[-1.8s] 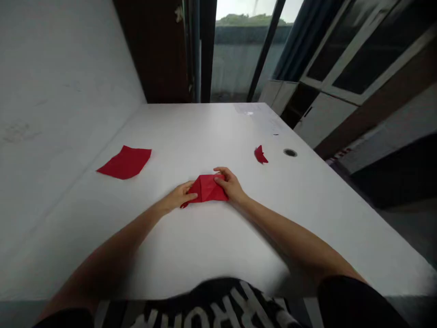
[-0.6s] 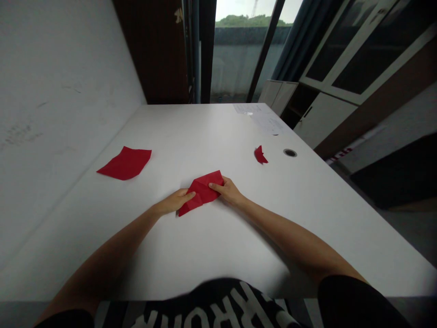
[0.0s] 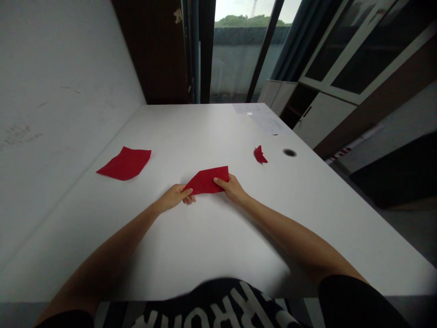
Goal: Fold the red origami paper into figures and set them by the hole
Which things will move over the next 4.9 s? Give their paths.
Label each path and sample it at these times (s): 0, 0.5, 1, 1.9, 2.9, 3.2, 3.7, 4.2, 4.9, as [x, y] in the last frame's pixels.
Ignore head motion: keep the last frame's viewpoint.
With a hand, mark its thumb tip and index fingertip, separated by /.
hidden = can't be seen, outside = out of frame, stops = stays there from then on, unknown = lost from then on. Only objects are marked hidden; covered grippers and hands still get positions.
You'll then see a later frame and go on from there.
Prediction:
red origami paper: [208, 181] [197, 192] [198, 188] [200, 188] [200, 189] [198, 187] [198, 183] [201, 185] [204, 189]
left hand: [193, 189]/[194, 198] [180, 187]/[195, 180] [194, 198]/[197, 191] [197, 196]/[204, 187] [198, 204]/[201, 187] [197, 200]/[201, 186] [188, 180]/[194, 182] [188, 182]/[199, 182] [192, 184]/[199, 188]
right hand: [215, 178]/[212, 176] [208, 200]/[198, 198] [212, 195]/[206, 195] [207, 189]/[208, 181] [215, 192]/[210, 187] [214, 188]/[213, 187] [215, 179]/[210, 178] [211, 182]/[211, 181] [203, 192]/[204, 180]

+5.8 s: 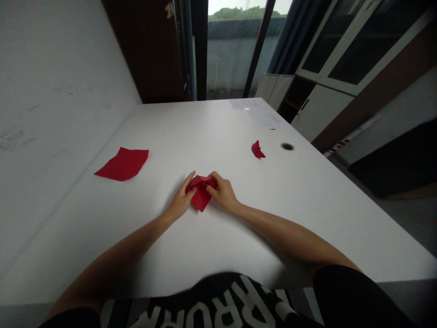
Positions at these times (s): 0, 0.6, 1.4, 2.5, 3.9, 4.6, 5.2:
left hand: [196, 187]/[195, 172] [194, 187]/[193, 174] [190, 188]/[193, 179] [191, 187]/[192, 190] [194, 192]/[199, 184] [195, 193]/[195, 189] [192, 184]/[192, 187]

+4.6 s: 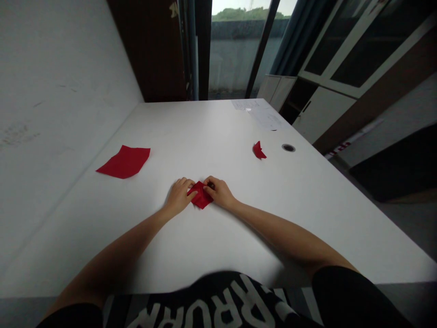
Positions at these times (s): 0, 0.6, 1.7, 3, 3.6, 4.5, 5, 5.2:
red origami paper: [201, 195] [198, 196] [206, 177] [200, 182] [202, 181] [200, 184] stops
left hand: [196, 192]/[196, 188] [193, 182]/[193, 186] [192, 182]/[191, 184] [192, 187]/[191, 190] [192, 189]/[202, 180] [198, 190]/[201, 181] [195, 187]/[199, 177] [195, 185]/[197, 175]
right hand: [205, 187]/[205, 188] [202, 188]/[204, 190] [205, 183]/[205, 182] [208, 182]/[210, 184] [207, 182]/[210, 178] [208, 180]/[209, 179] [202, 182]/[203, 177] [201, 184]/[199, 176]

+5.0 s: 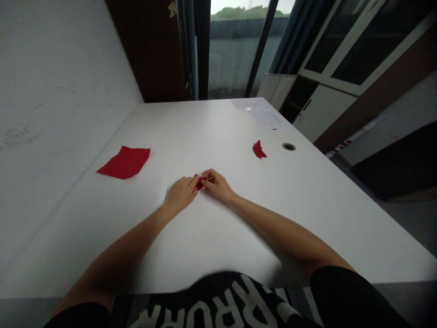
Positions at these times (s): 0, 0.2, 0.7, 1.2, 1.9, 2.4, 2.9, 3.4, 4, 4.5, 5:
red origami paper: [200, 183] [198, 182] [199, 179] [202, 181] [202, 186] [202, 184] [201, 183] [204, 185] [207, 185] [209, 185] [205, 185]
left hand: [196, 187]/[199, 177] [195, 185]/[197, 175] [196, 183]/[201, 172] [197, 185]/[200, 171] [196, 187]/[201, 172] [197, 185]/[201, 172] [195, 184]/[198, 170] [204, 189]/[194, 168] [205, 193]/[200, 173] [207, 197]/[203, 174] [198, 188]/[189, 168]
right hand: [203, 181]/[203, 176] [201, 184]/[200, 176] [199, 184]/[204, 182] [203, 187]/[204, 186] [207, 185]/[204, 179] [206, 185]/[205, 170] [208, 184]/[207, 176] [207, 184]/[203, 174] [210, 186]/[202, 174] stops

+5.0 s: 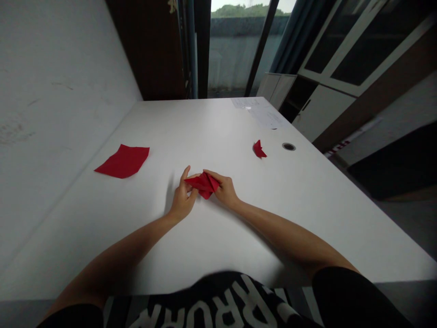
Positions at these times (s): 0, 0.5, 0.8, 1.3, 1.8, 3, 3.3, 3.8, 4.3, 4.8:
left hand: [197, 187]/[188, 168] [194, 187]/[184, 163] [197, 186]/[185, 163] [193, 188]/[200, 169] [193, 183]/[198, 174] [194, 186]/[196, 182] stops
right hand: [211, 182]/[203, 171] [208, 186]/[199, 173] [209, 186]/[199, 174] [206, 184]/[198, 172] [207, 182]/[204, 177] [204, 184]/[206, 185] stops

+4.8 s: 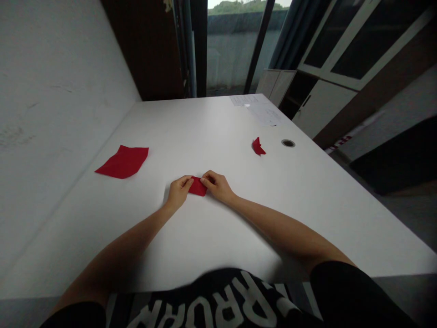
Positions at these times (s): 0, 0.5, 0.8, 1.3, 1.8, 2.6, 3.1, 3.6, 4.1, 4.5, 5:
red origami paper: [197, 186] [198, 187] [200, 186] [202, 183] [203, 185] [203, 178] [197, 181] [196, 179] [198, 182] stops

